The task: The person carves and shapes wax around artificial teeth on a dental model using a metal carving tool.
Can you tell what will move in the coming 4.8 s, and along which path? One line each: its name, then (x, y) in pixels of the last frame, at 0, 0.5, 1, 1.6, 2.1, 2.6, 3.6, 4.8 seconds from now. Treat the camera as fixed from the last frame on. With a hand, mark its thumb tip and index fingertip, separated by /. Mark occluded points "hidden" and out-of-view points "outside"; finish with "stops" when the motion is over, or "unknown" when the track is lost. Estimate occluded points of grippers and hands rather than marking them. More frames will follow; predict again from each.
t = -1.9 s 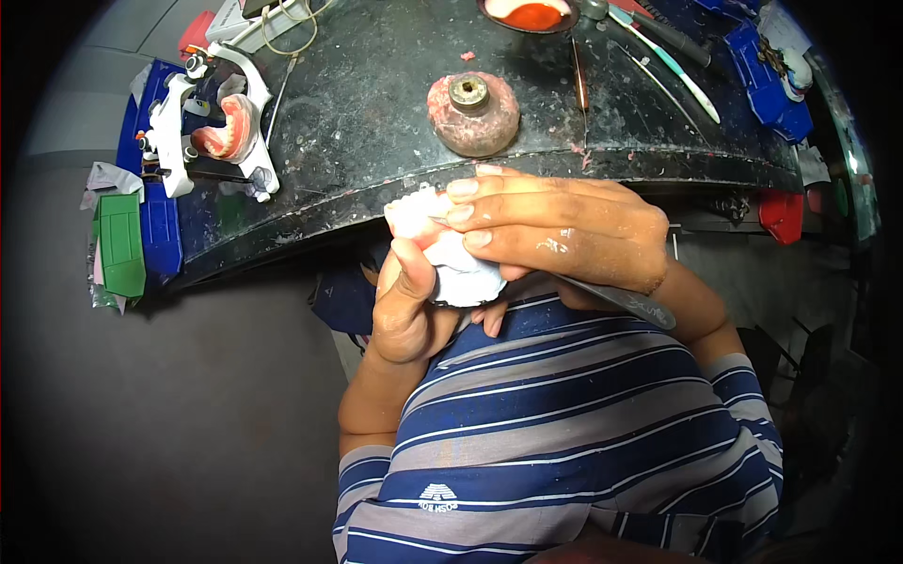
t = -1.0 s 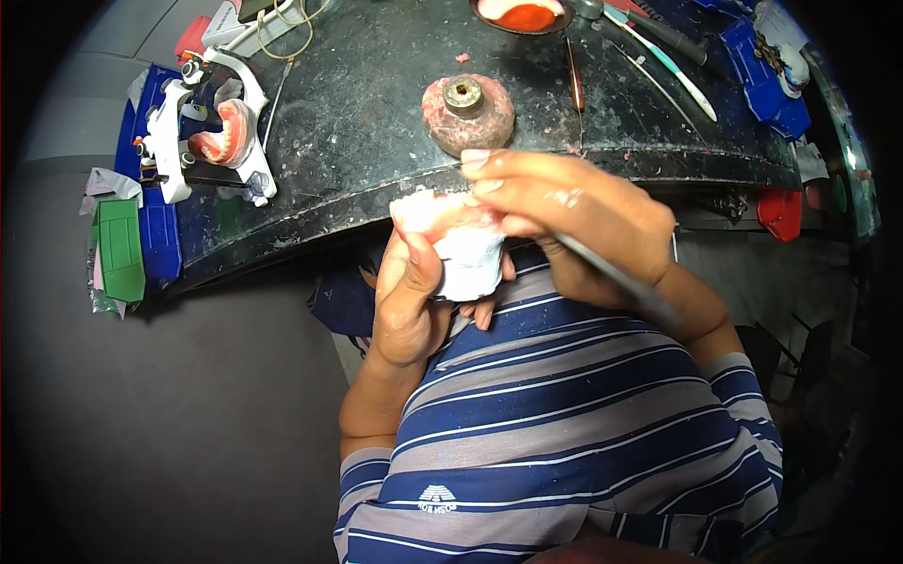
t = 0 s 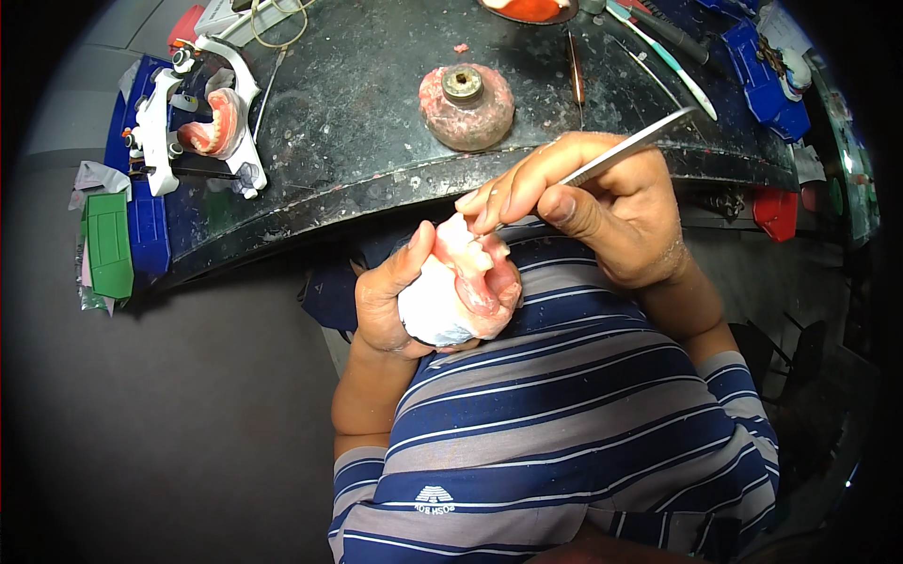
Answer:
dental model with pink wax and teeth: (459, 286) (441, 247) (363, 200) (348, 140) (344, 145) (349, 142) (336, 150) (365, 148)
flat-handled metal scalpel: (600, 164) (689, 98) (657, 67) (611, 93) stops
thin double-ended metal wax carver: (655, 80) (655, 80) (655, 80) (722, 69) (772, 86) (592, 70) (584, 78) (560, 82)
left hand: (393, 219)/(495, 252) (348, 246)/(455, 198) (336, 254)/(354, 143) (356, 175)/(338, 94) (348, 179)/(342, 98) (342, 172)/(341, 93) (288, 180)/(339, 98) (400, 182)/(343, 107)
right hand: (549, 205)/(513, 208) (627, 164)/(567, 159) (615, 107)/(649, 128) (722, 67)/(716, 57) (775, 110)/(764, 67) (590, 85)/(576, 63) (588, 76)/(569, 55) (581, 75)/(562, 55)

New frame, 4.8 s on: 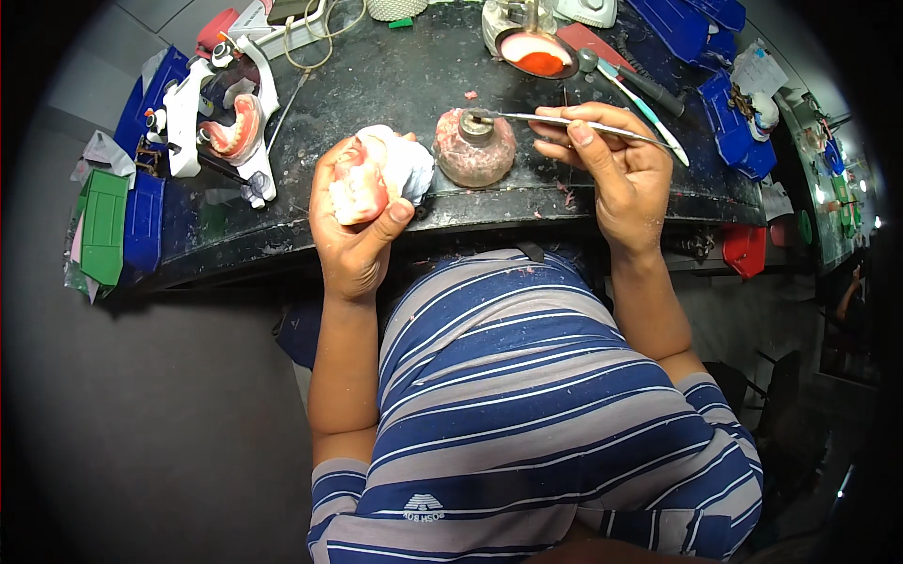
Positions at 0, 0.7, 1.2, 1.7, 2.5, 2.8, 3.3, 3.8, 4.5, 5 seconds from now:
dental model with pink wax and teeth: (380, 173) (388, 177) (389, 176) (389, 178) (389, 177) (389, 177) (389, 177) (379, 172) (363, 177) (360, 177)
thin double-ended metal wax carver: (571, 123) (512, 195) (512, 194) (512, 194) (510, 197) (512, 197) (567, 177) (638, 152) (641, 145) (641, 145)
left hand: (410, 208)/(362, 134) (433, 209)/(376, 138) (433, 208)/(377, 138) (436, 209)/(377, 140) (434, 209)/(377, 139) (434, 210)/(377, 140) (431, 209)/(378, 139) (375, 196)/(374, 137) (347, 208)/(350, 139) (339, 210)/(344, 140)
right hand: (576, 124)/(561, 107) (509, 206)/(497, 181) unknown

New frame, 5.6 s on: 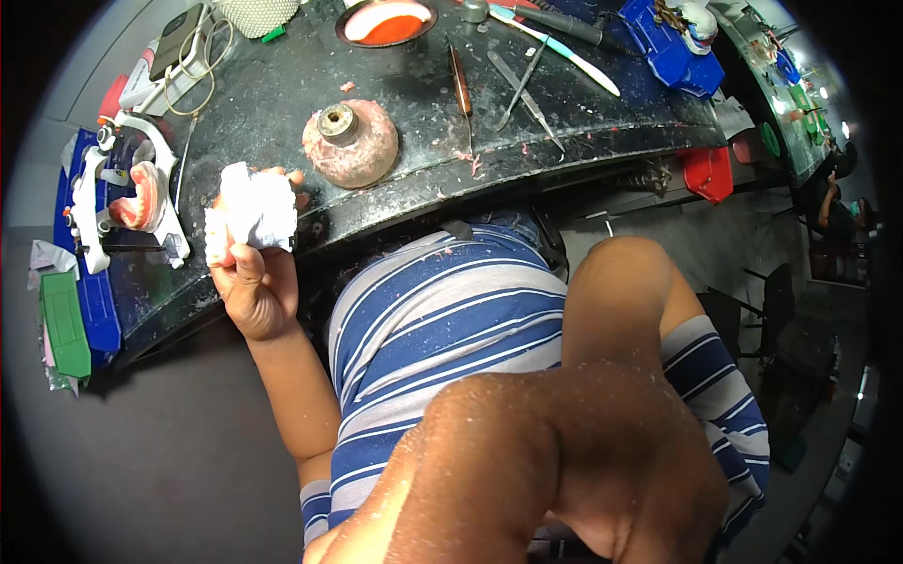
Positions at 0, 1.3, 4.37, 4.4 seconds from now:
dental model with pink wax and teeth: (253, 214) (261, 209) (271, 217) (266, 216)
left hand: (230, 254)/(238, 177) (248, 249)/(247, 173) (267, 243)/(264, 175) (265, 240)/(264, 174)
right hand: outside outside (554, 133)/(559, 108) (559, 132)/(562, 110)

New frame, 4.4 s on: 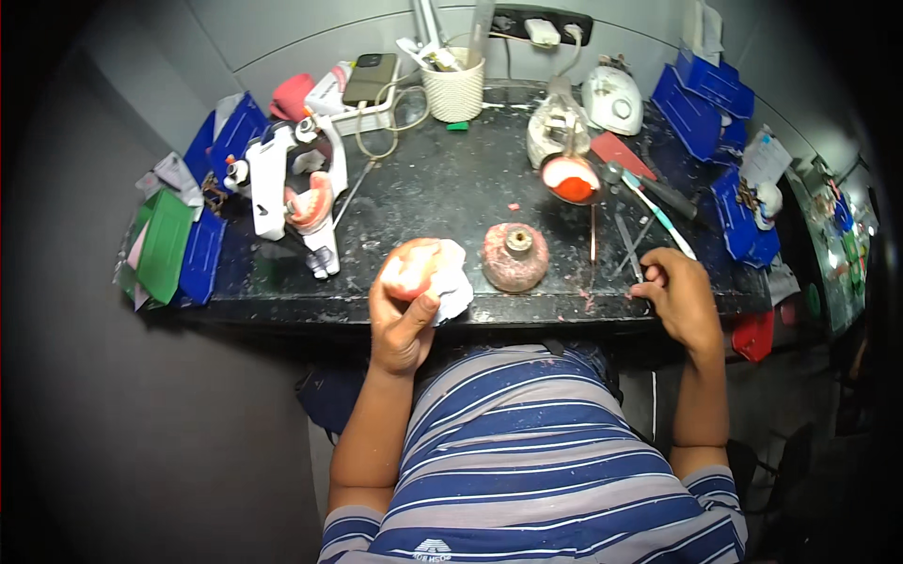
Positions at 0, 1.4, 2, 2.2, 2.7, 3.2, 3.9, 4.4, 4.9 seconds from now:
dental model with pink wax and teeth: (427, 278) (410, 302) (433, 310) (445, 305) (446, 310) (443, 323) (448, 317) (449, 318) (448, 325)
flat-handled metal scalpel: (632, 254) (732, 233) (696, 299) (589, 382) (515, 404) (523, 399) (520, 399) (522, 398) (526, 388)
left hand: (431, 296)/(428, 242) (436, 305)/(397, 256) (490, 313)/(417, 291) (488, 302)/(425, 289) (484, 314)/(425, 303) (507, 331)/(426, 301) (485, 314)/(432, 304) (482, 311)/(432, 305) (518, 338)/(434, 304)
right hand: (644, 285)/(650, 268) (750, 254)/(747, 251) (669, 286)/(661, 266) (543, 355)/(536, 323) (476, 360)/(472, 334) (479, 356)/(474, 334) (476, 355)/(471, 334) (484, 370)/(477, 333) (492, 366)/(483, 330)

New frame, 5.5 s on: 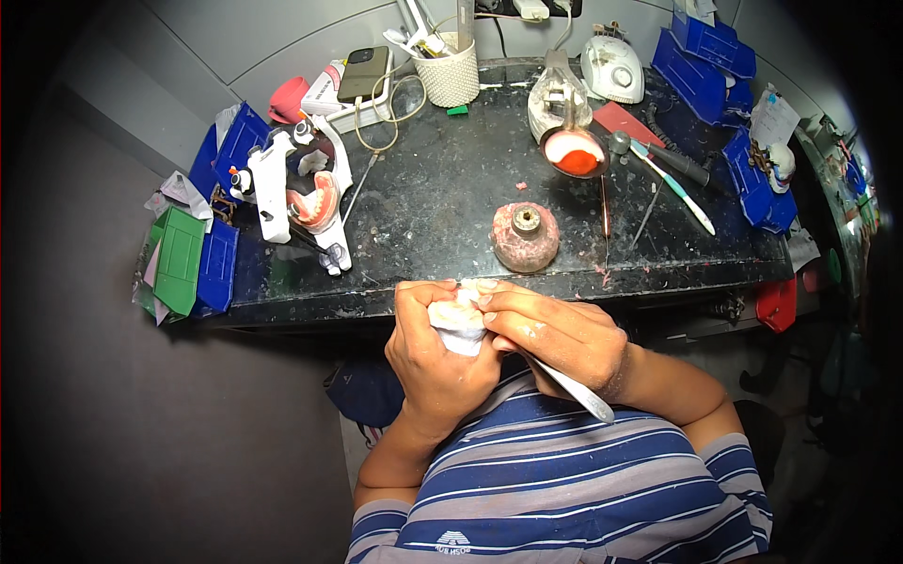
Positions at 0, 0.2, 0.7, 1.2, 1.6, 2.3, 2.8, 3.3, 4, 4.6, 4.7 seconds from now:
dental model with pink wax and teeth: (460, 319) (460, 319) (476, 307) (479, 309) (482, 315) (485, 345) (485, 358) (479, 358) (478, 320) (477, 328) (478, 328)
flat-handled metal scalpel: (547, 371) (544, 371) (578, 313) (586, 303) (584, 299) (593, 292) (591, 288) (586, 267) (570, 374) (580, 378) (579, 381)
left hand: (507, 319)/(450, 292) (512, 316)/(449, 290) (492, 315)/(462, 289) (488, 325)/(468, 292) (489, 335)/(473, 300) (507, 357)/(487, 321) (514, 375)/(495, 332) (515, 383)/(486, 334) (511, 332)/(473, 315) (508, 344)/(469, 324) (507, 343)/(469, 324)
right hand: (508, 351)/(496, 314) (507, 350)/(497, 313) (518, 310)/(508, 294) (524, 312)/(515, 301) (528, 316)/(518, 307) (534, 325)/(521, 319) (540, 325)/(523, 328) (557, 300)/(543, 302) (526, 360)/(512, 324) (531, 367)/(514, 335) (531, 365)/(514, 335)

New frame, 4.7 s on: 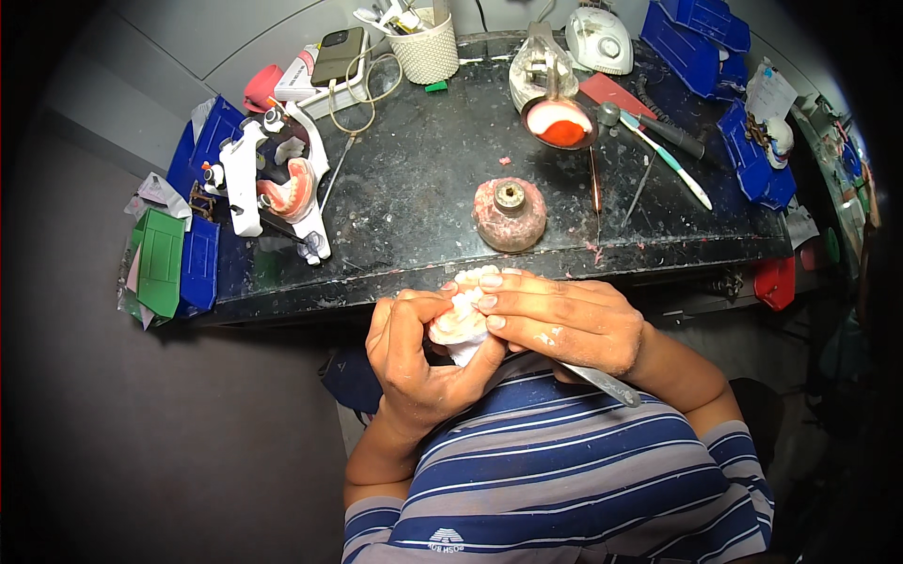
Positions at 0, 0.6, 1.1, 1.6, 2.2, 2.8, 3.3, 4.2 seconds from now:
dental model with pink wax and teeth: (463, 313) (466, 306) (462, 303) (461, 304) (466, 301) (465, 300) (465, 320) (466, 334)
flat-handled metal scalpel: (571, 367) (585, 360) (559, 370) (562, 370) (586, 327) (584, 320) (640, 292) (579, 356)
right hand: (519, 351)/(500, 319) (518, 325)/(508, 301) (504, 346)/(494, 313) (503, 340)/(497, 316) (516, 323)/(508, 303) (515, 323)/(507, 303) (575, 317)/(568, 288) (516, 339)/(504, 317)

